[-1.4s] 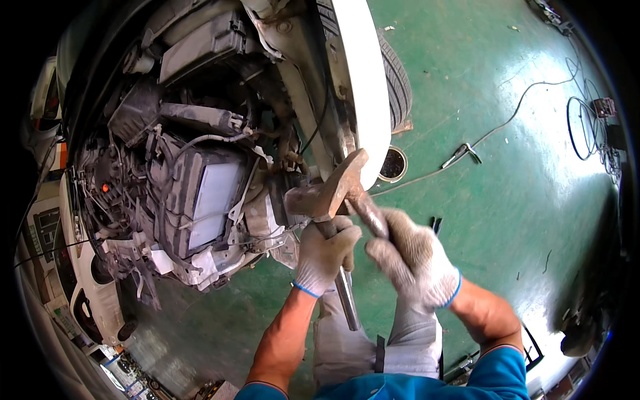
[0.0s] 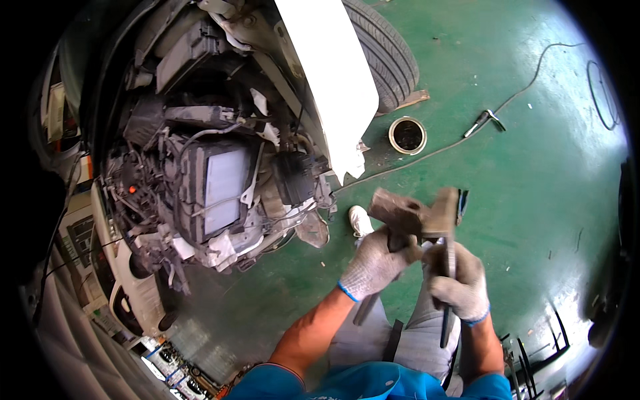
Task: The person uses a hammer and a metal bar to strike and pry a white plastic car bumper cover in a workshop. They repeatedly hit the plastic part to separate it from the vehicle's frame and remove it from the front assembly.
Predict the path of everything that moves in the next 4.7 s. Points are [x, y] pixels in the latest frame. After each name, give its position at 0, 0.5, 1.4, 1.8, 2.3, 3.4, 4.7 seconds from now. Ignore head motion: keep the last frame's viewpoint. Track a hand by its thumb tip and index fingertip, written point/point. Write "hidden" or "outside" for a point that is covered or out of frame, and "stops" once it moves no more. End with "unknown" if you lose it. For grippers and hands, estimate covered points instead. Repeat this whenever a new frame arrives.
block-head hammer with steel handle: [392, 243] [385, 261] [405, 215] hidden hidden [391, 239] [391, 239]
chisel-peen body hammer: [448, 255] [469, 268] [454, 245] [397, 245] [386, 217] [425, 200] [442, 194]
left hand: [421, 249]/[415, 238] [400, 251]/[395, 260] [414, 249]/[408, 251] [358, 239]/[376, 222] [306, 181]/[323, 170] [349, 181]/[326, 180] [357, 176]/[341, 180]
right hand: [430, 284]/[428, 256] [466, 254]/[465, 263] [441, 277]/[441, 265] [403, 299]/[414, 275] [427, 249]/[417, 215] [479, 217]/[477, 232] [496, 210]/[497, 213]

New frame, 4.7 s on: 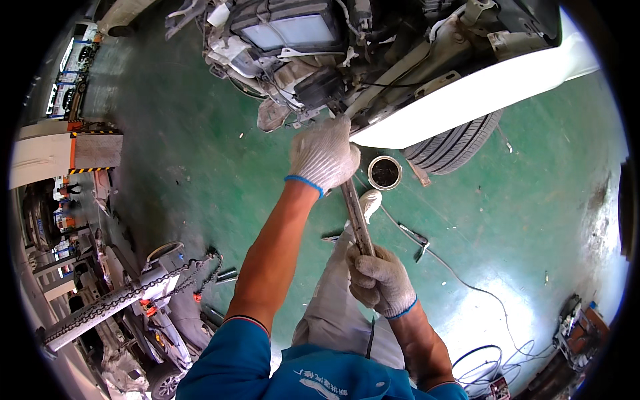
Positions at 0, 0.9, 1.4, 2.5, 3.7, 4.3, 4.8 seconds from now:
chisel-peen body hammer: [355, 215] [362, 212] [362, 214] [358, 204] [362, 263] [266, 221] [287, 214]
left hand: [345, 144]/[337, 131] [354, 151]/[347, 137] [351, 150]/[348, 133] [348, 157]/[340, 140] [351, 138]/[354, 123] [350, 138]/[369, 128] [358, 126]/[373, 110]
right hand: [361, 260]/[357, 263] [350, 199]/[361, 189] [314, 176]/[298, 142] [352, 232]/[360, 223] [351, 262]/[348, 270] [257, 216]/[254, 221] [264, 224]/[279, 225]

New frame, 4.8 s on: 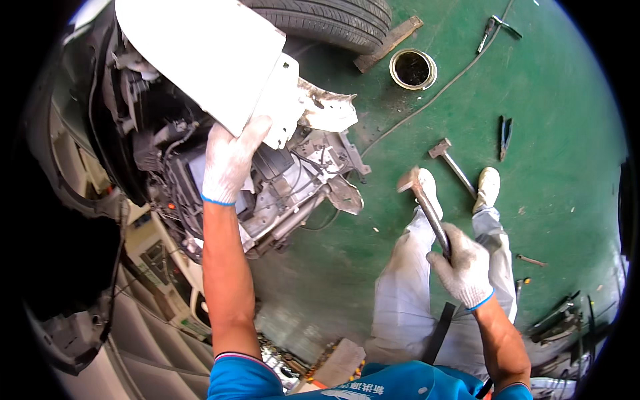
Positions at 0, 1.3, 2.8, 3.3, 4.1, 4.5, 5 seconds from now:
chisel-peen body hammer: [432, 217] [323, 154] [375, 161] [349, 157] [437, 184] [343, 172] [334, 153]
left hand: [265, 121]/[259, 102] [259, 99]/[251, 75] [170, 91]/[205, 44] [139, 99]/[191, 42] [145, 91]/[180, 52] [145, 83]/[192, 35] [148, 84]/[185, 43]
right hand: [434, 254]/[444, 233] [307, 166]/[318, 159] [360, 158]/[369, 151] [327, 164]/[334, 158] [414, 144]/[416, 135] [323, 171]/[328, 158] [321, 157]/[327, 148]

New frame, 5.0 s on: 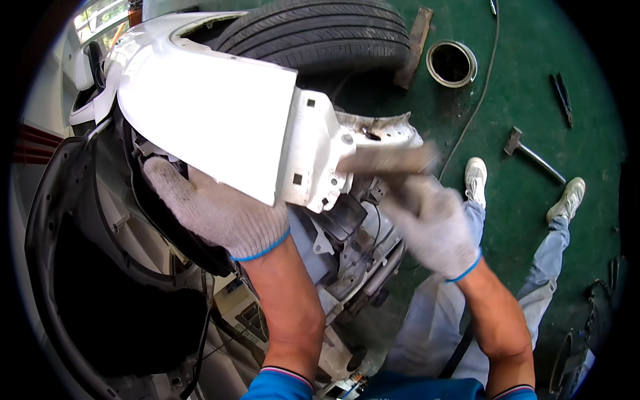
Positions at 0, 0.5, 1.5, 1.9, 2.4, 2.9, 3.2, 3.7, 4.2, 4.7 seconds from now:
chisel-peen body hammer: [405, 192] [470, 166] [453, 164] [394, 203] [442, 207] [406, 215] [410, 212] [529, 228] [527, 249] [521, 261]
left hand: [153, 171]/[188, 117] [160, 170]/[182, 124] [164, 158]/[171, 115] [165, 153]/[177, 105] [217, 141]/[223, 102] [206, 195]/[242, 120] [211, 200]/[229, 124] [366, 194]/[309, 166] [380, 158]/[358, 151] [354, 176]/[300, 165]
right hand: [392, 201]/[395, 187] [412, 176]/[419, 169] [395, 176]/[400, 171] [378, 206]/[385, 200] [414, 217]/[423, 209] [384, 228]/[391, 218] [385, 226]/[392, 220] [518, 205]/[521, 207] [517, 224]/[519, 227] [509, 244]/[510, 246]

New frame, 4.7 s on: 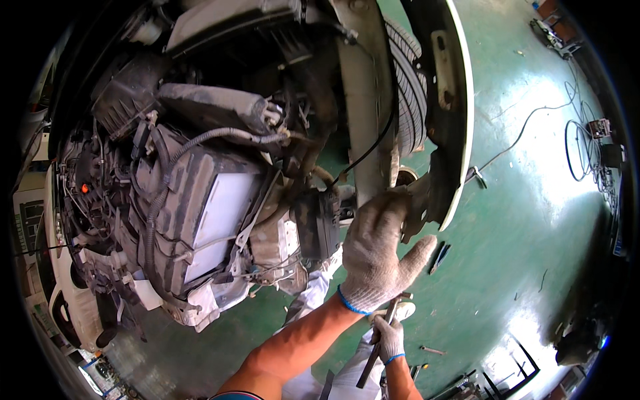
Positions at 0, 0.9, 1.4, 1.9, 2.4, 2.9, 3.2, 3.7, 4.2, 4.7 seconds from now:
chisel-peen body hammer: [383, 332] [397, 327] [447, 315] [526, 242] [519, 195] [516, 184] [507, 180] [532, 185] [529, 176] [525, 182]
left hand: [426, 235]/[408, 195] [453, 212]/[437, 189] [436, 204]/[422, 192] [460, 191]/[440, 190] [453, 186]/[435, 195] [455, 176]/[438, 195] [456, 174]/[438, 193] [455, 178]/[436, 195] [454, 187]/[430, 191] [458, 193]/[457, 175]
right hand: [378, 318]/[376, 320] [393, 317]/[391, 319] [439, 313]/[444, 300] [514, 261]/[500, 241] [532, 217]/[495, 189] [529, 196]/[503, 192] [513, 203]/[491, 194] [543, 205]/[510, 202] [536, 178]/[505, 189] [529, 179]/[509, 194]

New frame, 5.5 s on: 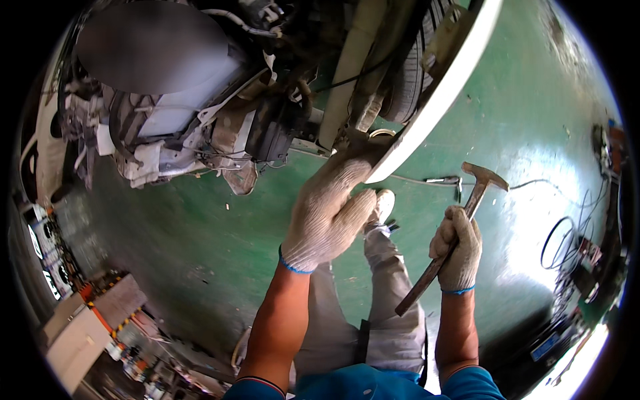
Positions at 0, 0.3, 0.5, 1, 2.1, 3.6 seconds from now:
chisel-peen body hammer: [459, 225] [421, 255] [392, 268] [357, 232] [359, 202] [356, 166]
left hand: [372, 191]/[378, 163] [341, 191]/[341, 140] [346, 182]/[351, 144] [354, 148]/[359, 123] [375, 127]/[368, 99] [387, 142]/[425, 108]
right hand: [461, 211]/[448, 214] [428, 236]/[420, 239] [398, 250]/[390, 255] [353, 226]/[349, 229] [356, 191]/[357, 191] [353, 172]/[347, 163]

